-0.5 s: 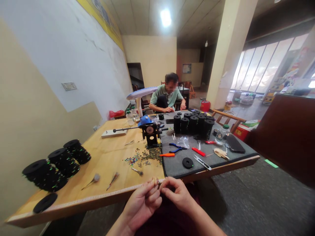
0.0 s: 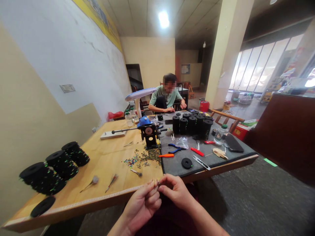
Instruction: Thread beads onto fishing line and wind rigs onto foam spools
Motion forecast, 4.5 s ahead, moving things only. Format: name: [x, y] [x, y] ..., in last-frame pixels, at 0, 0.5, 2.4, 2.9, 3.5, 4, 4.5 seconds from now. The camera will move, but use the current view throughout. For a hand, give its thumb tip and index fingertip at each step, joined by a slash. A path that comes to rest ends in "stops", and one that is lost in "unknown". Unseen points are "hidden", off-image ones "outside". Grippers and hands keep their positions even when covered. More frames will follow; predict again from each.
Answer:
black foam spool: [187, 163] [187, 163] [187, 163] [162, 190] [141, 190] [145, 210] [143, 196]
fishing line rig with small beads: [158, 184] [159, 186] hidden hidden [150, 193] [154, 202] [153, 201]
right hand: [159, 188]/[158, 187] [160, 188]/[162, 193] [187, 165]/[190, 161] [164, 189]/[164, 178] [152, 203]/[152, 206] [155, 193]/[160, 198] [158, 207]/[160, 213]

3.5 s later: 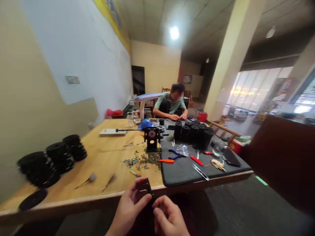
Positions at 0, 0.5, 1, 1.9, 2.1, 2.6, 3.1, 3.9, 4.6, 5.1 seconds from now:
black foam spool: [149, 191] [153, 210] [148, 198] [151, 208] [153, 214] [153, 205] [155, 205] [155, 200] [160, 206] [163, 210]
fishing line rig with small beads: [153, 196] [157, 206] [154, 205] [153, 209] [153, 221] [150, 211] [151, 206] hidden hidden hidden
left hand: [150, 197]/[144, 181] [153, 216]/[156, 195] [154, 200]/[151, 190] [155, 197]/[150, 199] [157, 208]/[156, 205] [152, 196]/[159, 202] [153, 192]/[159, 201] [156, 200]/[153, 197] unknown
right hand: [155, 206]/[153, 210] [158, 197]/[162, 202] [159, 212]/[161, 218] [162, 206]/[162, 212] [163, 195]/[163, 200] [159, 202]/[157, 203] [159, 197]/[163, 205] [156, 206]/[154, 204] [156, 218]/[157, 210] [161, 218]/[158, 211]

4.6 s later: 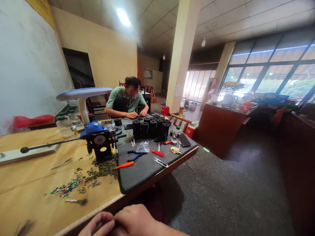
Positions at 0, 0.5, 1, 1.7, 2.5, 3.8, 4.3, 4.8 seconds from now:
black foam spool: [112, 223] [117, 225] [108, 232] [110, 230] [111, 228] [117, 230] stops
fishing line rig with small beads: hidden hidden [107, 230] [113, 226] [118, 221] hidden [120, 227] [121, 225]
right hand: [113, 235]/[115, 225] [117, 233]/[113, 227] [119, 226]/[112, 230] [121, 217]/[122, 223] [124, 215]/[123, 222] [120, 215]/[121, 221] stops

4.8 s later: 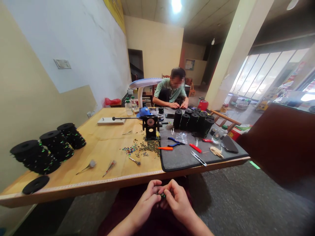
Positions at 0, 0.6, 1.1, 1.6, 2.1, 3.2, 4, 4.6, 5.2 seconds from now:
black foam spool: [161, 198] [161, 199] [159, 199] [158, 200] [157, 199] [118, 201] [115, 201] [111, 203] [123, 200]
fishing line rig with small beads: [163, 196] [163, 198] [160, 197] [160, 198] [158, 197] [121, 197] [118, 198] [114, 198] [126, 197]
left hand: [160, 198]/[161, 186] [161, 198]/[161, 186] [159, 199]/[160, 188] [158, 200]/[159, 188] [156, 199]/[157, 189] [119, 195]/[121, 188] [115, 198]/[118, 189] [113, 197]/[114, 189] [124, 195]/[126, 187]
right hand: [164, 189]/[164, 194] [164, 191]/[163, 196] [161, 190]/[160, 194] [161, 191]/[160, 195] [165, 184]/[164, 189] [142, 155]/[141, 156] [135, 151]/[135, 151] [144, 148]/[144, 150] [170, 157]/[170, 159]

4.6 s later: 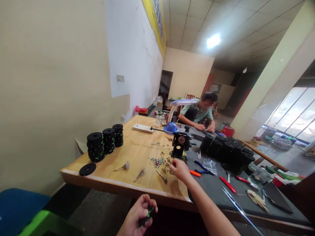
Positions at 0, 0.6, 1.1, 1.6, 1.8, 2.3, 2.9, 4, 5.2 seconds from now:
black foam spool: [146, 217] [157, 219] [159, 221] [166, 221] [165, 221] [164, 222] [164, 222] [168, 225] [168, 228]
fishing line rig with small beads: [149, 213] [160, 217] [162, 219] [169, 223] [168, 223] hidden hidden [170, 224] hidden
left hand: [149, 211]/[149, 202] [159, 214]/[159, 204] [161, 217]/[161, 206] [167, 224]/[165, 206] [168, 224]/[165, 207] [168, 224]/[165, 207] [168, 226]/[166, 207] [170, 224]/[168, 209] [170, 219]/[166, 210]
right hand: [173, 166]/[172, 168] [198, 185]/[197, 188] [198, 186]/[197, 188] [174, 218]/[171, 222] [172, 219]/[169, 222] [172, 220]/[169, 223] [172, 223]/[171, 228] [174, 219]/[174, 227] [173, 223]/[172, 230]

